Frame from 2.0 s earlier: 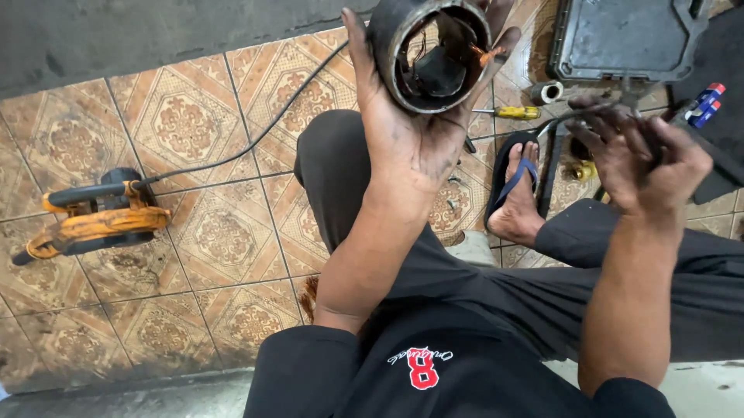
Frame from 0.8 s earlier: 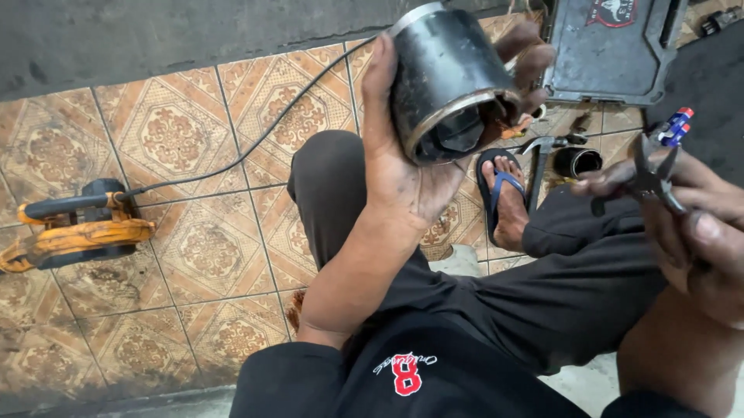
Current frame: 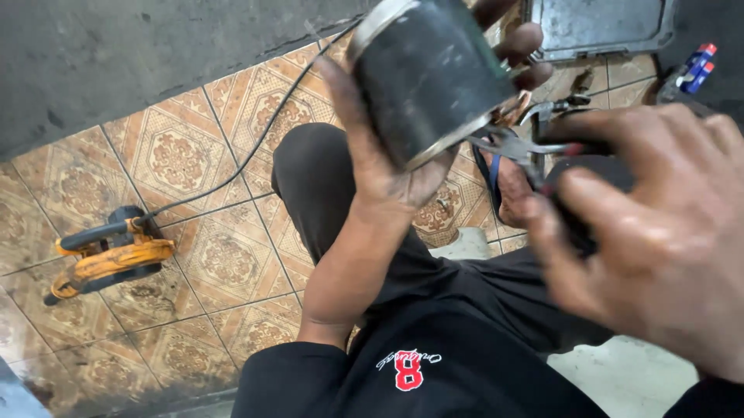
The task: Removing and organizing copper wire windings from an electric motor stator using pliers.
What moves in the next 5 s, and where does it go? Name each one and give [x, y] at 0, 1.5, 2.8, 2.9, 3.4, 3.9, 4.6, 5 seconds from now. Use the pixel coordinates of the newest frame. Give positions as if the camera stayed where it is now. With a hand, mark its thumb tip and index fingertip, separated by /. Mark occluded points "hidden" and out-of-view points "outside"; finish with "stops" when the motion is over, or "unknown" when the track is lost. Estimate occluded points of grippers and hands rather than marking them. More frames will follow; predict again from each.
black cylindrical motor stator with copper wire: [428, 79] [456, 69] [434, 73] [424, 69] [414, 59] [428, 46] [444, 51] [450, 53]
long-nose pliers with black and red handles: [529, 157] [494, 105] hidden hidden [469, 93] [469, 88] [488, 97] [486, 90]
left hand: [328, 76]/[415, 36] [376, 29]/[429, 12] [394, 29]/[420, 34] [384, 26]/[410, 26] [360, 14]/[406, 14] [362, 13]/[400, 7] [384, 6]/outside [384, 7]/[433, 2]
right hand: [542, 198]/[570, 197] [503, 113]/[521, 138] [512, 65]/[491, 62] [536, 87]/[516, 72] [462, 85]/[500, 96] [461, 103]/[489, 89] [473, 88]/[496, 116] [500, 62]/[504, 74]

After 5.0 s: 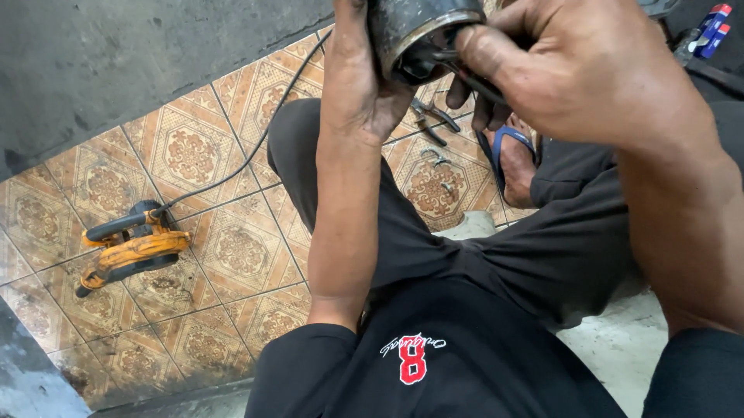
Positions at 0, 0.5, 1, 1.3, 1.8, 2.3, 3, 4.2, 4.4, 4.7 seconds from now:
black cylindrical motor stator with copper wire: [424, 35] [381, 33] [380, 37] [378, 19] [434, 48] [458, 55] [461, 17] [468, 20] stops
long-nose pliers with black and red handles: [463, 70] [535, 36] [537, 56] outside outside outside outside outside outside outside
left hand: outside [309, 14]/outside [299, 18]/outside [319, 21]/outside [483, 93]/outside [499, 101]/outside [506, 86]/outside [508, 108]/outside [508, 104]/outside [510, 97]/outside
right hand: [473, 39]/[481, 51] [552, 14]/[527, 8] [580, 22]/[539, 65] outside [511, 33]/[517, 3] [501, 33]/[503, 1] [498, 19]/outside [485, 61]/[570, 38] [490, 56]/[560, 30] [499, 51]/[570, 31]

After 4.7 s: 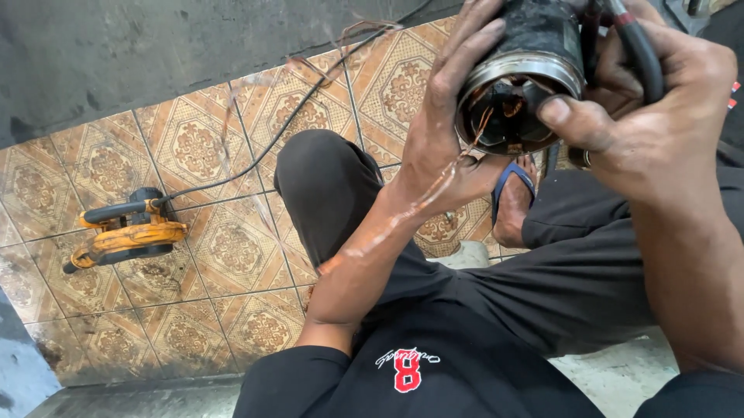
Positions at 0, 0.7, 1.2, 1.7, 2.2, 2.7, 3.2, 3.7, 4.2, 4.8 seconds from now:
black cylindrical motor stator with copper wire: [525, 74] [529, 82] [538, 87] [492, 68] [422, 58] [426, 60] [433, 59] [456, 58] [461, 58] [443, 56]
long-nose pliers with black and red handles: [628, 37] [624, 26] [605, 15] [575, 24] [543, 98] [509, 111] [485, 122] [509, 111] [514, 101] [500, 100]
left hand: [546, 147]/[497, 37] [546, 143]/[514, 52] [543, 134]/[511, 48] [526, 123]/[450, 22] [351, 47]/[427, 13] [370, 57]/[411, 30] [384, 54]/[418, 35] [401, 43]/[440, 33] [406, 40]/[440, 24] [396, 40]/[433, 25]
right hand: [547, 107]/[616, 99] [569, 110]/[624, 104] [592, 81]/[588, 50] [632, 29]/[584, 61] [606, 99]/[555, 132] [546, 141]/[547, 156] [474, 142]/[505, 134] [519, 130]/[519, 127] [552, 75]/[548, 119] [536, 86]/[530, 74]

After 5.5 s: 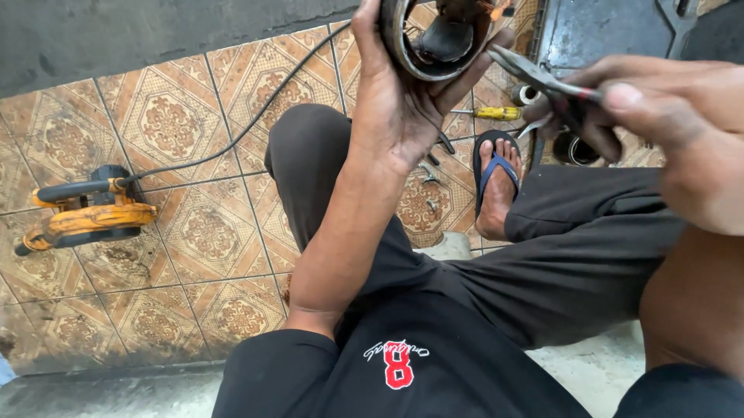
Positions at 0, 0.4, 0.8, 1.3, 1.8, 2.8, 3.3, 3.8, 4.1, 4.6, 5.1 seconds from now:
black cylindrical motor stator with copper wire: [437, 30] [448, 42] [466, 48] [467, 49] [427, 37] [432, 38] [445, 20] [452, 26] [444, 21] [428, 21] [428, 24]
long-nose pliers with black and red handles: [558, 93] [560, 101] [557, 94] [563, 104] [489, 113] [500, 116] [496, 116] [488, 114] [521, 111] [496, 119] [484, 112]
left hand: [372, 10]/outside [377, 15]/outside [399, 24]/outside [411, 40]/[453, 13] [386, 33]/[416, 6] [370, 40]/[426, 16] [385, 5]/outside [417, 1]/outside outside [365, 8]/outside [371, 17]/outside
right hand: [619, 87]/[569, 121] [633, 96]/[559, 114] [628, 108]/[586, 157] [619, 122]/[568, 128] [543, 122]/[546, 86] [547, 77]/[533, 123] [519, 86]/[494, 140] [512, 100]/[492, 163] [541, 68]/[560, 128] [543, 89]/[512, 125] [523, 80]/[500, 120]

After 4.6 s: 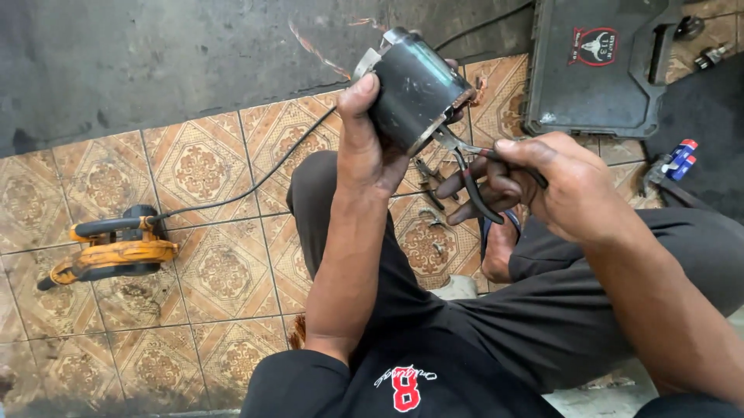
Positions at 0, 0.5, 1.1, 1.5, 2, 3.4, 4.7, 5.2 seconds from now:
black cylindrical motor stator with copper wire: [416, 91] [417, 92] [424, 93] [391, 91] [394, 91] [393, 86] [403, 104] [420, 100]
long-nose pliers with black and red handles: [474, 165] [480, 160] [461, 160] [446, 176] [436, 158] [448, 144] [445, 160] [474, 171]
large pliers with dark worn handles: [428, 182] [428, 182] [428, 182] [428, 182] [428, 182] [428, 182] [428, 182] [439, 171]
left hand: [367, 81]/[407, 51] [372, 88]/[403, 49] [380, 77]/[408, 60] [336, 74]/[381, 48] [332, 70]/[418, 56] [328, 71]/[419, 52] [342, 80]/[403, 59] [372, 73]/[421, 58]
right hand: [510, 141]/[488, 170] [494, 135]/[478, 165] [456, 177]/[469, 188] [521, 169]/[499, 206] [562, 159]/[527, 179] [569, 132]/[544, 169] [464, 163]/[486, 176] [419, 202]/[432, 186]

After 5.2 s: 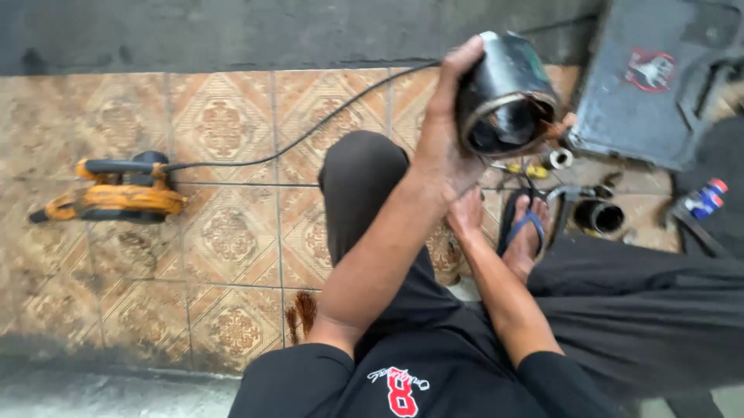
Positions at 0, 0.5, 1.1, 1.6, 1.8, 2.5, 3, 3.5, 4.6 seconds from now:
black cylindrical motor stator with copper wire: [507, 95] [483, 80] [508, 100] [510, 108] [551, 152] [550, 185] [554, 197] [562, 197] [599, 174]
large pliers with dark worn handles: [483, 175] [495, 164] [616, 233] [669, 227] [572, 232] [606, 255] [608, 214] [546, 208] [609, 177]
left hand: [471, 55]/[514, 49] [446, 44]/[505, 29] [483, 74]/[521, 53] [513, 129]/[529, 55] [543, 223]/[595, 112] [534, 248]/[602, 152] [547, 268]/[611, 150] [559, 270]/[617, 145] [608, 231]/[628, 110]
right hand: [439, 199]/[455, 185] [512, 161]/[506, 168] [552, 207]/[541, 221] [553, 182]/[536, 195] [544, 210]/[528, 205] [561, 222]/[524, 185] [559, 236]/[520, 186] [542, 245]/[521, 204] [528, 245]/[537, 188]

